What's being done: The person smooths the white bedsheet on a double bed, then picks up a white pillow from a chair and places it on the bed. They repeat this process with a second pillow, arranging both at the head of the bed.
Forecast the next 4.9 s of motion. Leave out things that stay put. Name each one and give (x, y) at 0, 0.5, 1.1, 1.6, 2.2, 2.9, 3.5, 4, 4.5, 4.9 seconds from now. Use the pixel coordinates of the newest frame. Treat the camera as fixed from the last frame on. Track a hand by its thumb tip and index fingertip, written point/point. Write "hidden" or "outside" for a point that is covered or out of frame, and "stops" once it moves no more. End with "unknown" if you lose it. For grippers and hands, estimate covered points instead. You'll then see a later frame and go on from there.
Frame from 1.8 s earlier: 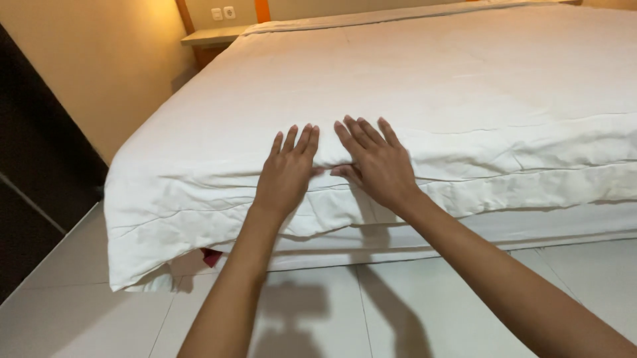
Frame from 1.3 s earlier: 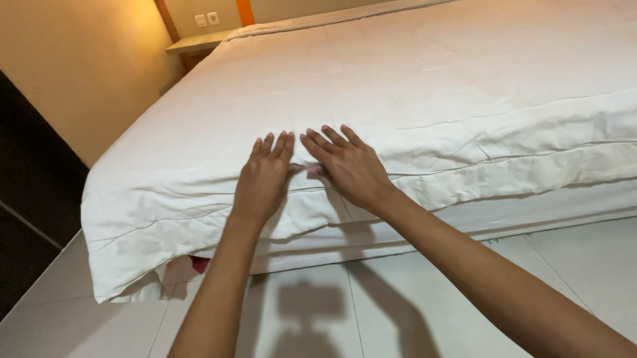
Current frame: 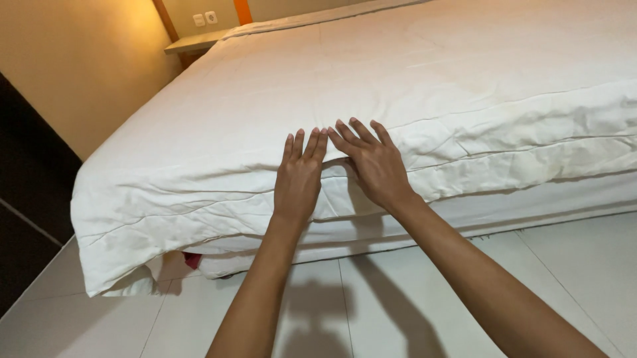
white duvet: (373, 99) (371, 92) (391, 99) (381, 79) stops
left hand: (308, 162)/(322, 129) (320, 156)/(331, 125) (327, 164)/(334, 130) (349, 121)/(339, 149) (306, 93)/(296, 75) (288, 30)/(285, 30) outside outside outside outside
right hand: (342, 163)/(330, 130) (360, 147)/(350, 118) (365, 146)/(359, 123) (365, 132)/(364, 118) (324, 84)/(325, 62) outside outside outside outside outside

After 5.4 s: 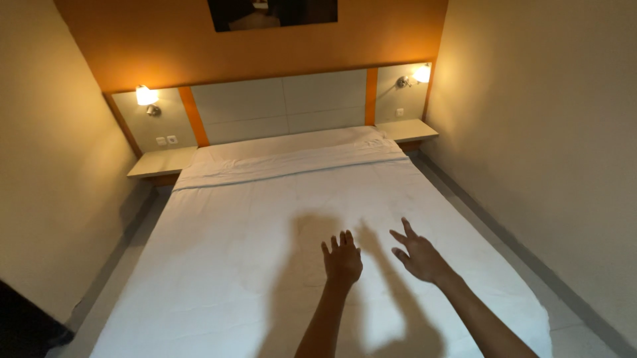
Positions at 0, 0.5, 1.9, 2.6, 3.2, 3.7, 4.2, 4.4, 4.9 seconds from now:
left hand: (359, 252)/(346, 233) (393, 218)/(381, 201) (476, 181)/(465, 166) (485, 175)/(474, 162) (488, 176)/(476, 163) (484, 155)/(476, 144) (493, 133)/(483, 121) (491, 135)/(483, 125) (478, 134)/(468, 125)
right hand: (394, 249)/(392, 230) (429, 212)/(426, 198) (490, 177)/(483, 166) (505, 171)/(498, 159) (512, 160)/(505, 148) (506, 147)/(500, 134) (500, 136)/(494, 124) (496, 133)/(490, 124) (490, 125)/(485, 117)

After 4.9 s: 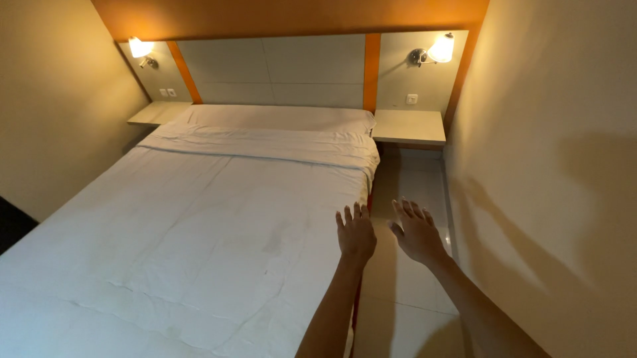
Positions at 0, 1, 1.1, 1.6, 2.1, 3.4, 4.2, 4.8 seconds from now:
left hand: (368, 229)/(361, 205) (368, 189)/(364, 170) (369, 191)/(364, 174) (359, 191)/(351, 180) (353, 193)/(350, 184) (364, 209)/(359, 201) (356, 174)/(345, 164) (330, 182)/(321, 163)
right hand: (390, 223)/(397, 200) (374, 181)/(377, 164) (375, 179)/(376, 163) (360, 186)/(359, 172) (355, 193)/(353, 180) (365, 205)/(362, 197) (359, 167)/(356, 153) (348, 164)/(347, 148)

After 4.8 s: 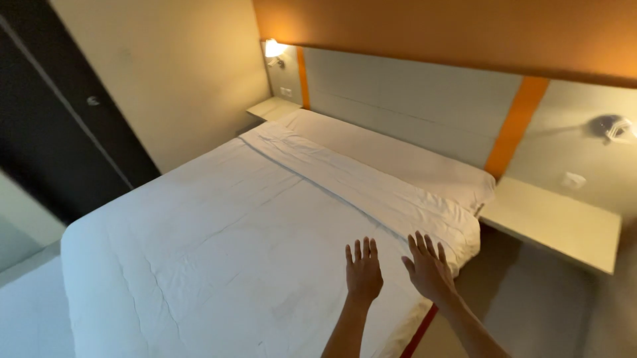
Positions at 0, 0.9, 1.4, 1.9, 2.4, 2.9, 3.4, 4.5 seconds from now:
left hand: (372, 269)/(370, 240) outside/(331, 322) outside outside outside outside outside unknown
right hand: (404, 257)/(411, 235) outside/(386, 335) outside outside outside outside outside unknown

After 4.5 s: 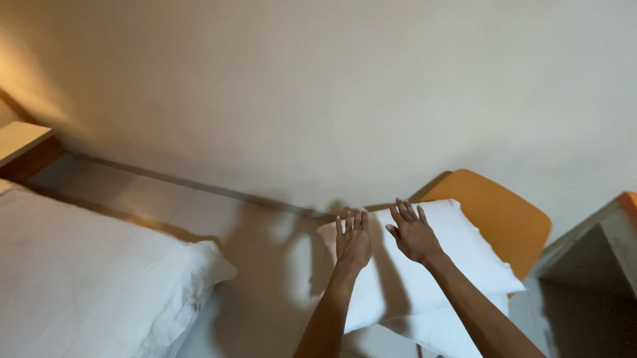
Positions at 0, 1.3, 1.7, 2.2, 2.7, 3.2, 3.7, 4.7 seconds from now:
white pillow: (418, 261) (418, 261) (418, 261) (418, 261) (401, 284) (399, 272) (399, 272) (382, 237)
left hand: (363, 236)/(361, 209) (381, 253)/(380, 232) (393, 278)/(374, 246) (401, 283)/(379, 247) (393, 268)/(383, 245) (392, 265)/(379, 245) (403, 279)/(379, 250) (382, 279)/(380, 257)
right hand: (388, 226)/(393, 206) (414, 244)/(418, 225) (405, 269)/(404, 231) (407, 276)/(407, 240) (408, 264)/(406, 242) (405, 261)/(404, 238) (400, 268)/(403, 237) (408, 273)/(399, 247)

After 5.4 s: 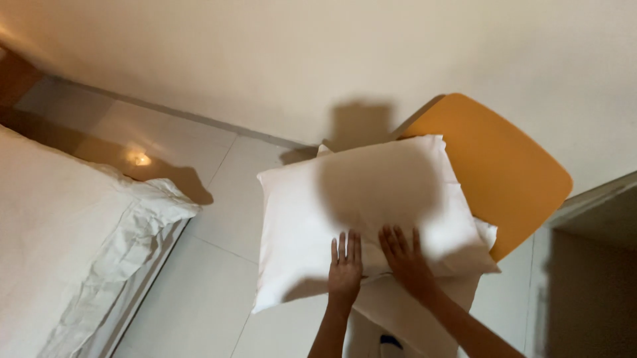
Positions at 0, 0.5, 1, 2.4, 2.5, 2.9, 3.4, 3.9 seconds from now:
white pillow: (366, 217) (367, 213) (313, 198) (116, 85) (108, 80) (96, 67) (69, 18) (39, 15)
left hand: (360, 270)/(356, 236) (344, 227)/(344, 203) (279, 186)/(273, 163) (91, 84)/(82, 82) (87, 83)/(79, 81) (75, 65)/(71, 64) (59, 26)/(47, 23) (29, 22)/(16, 19)
right hand: (393, 256)/(383, 232) (390, 225)/(377, 201) (324, 169)/(312, 158) (115, 56)/(107, 54) (109, 52)/(99, 48) (100, 43)/(92, 39) outside outside

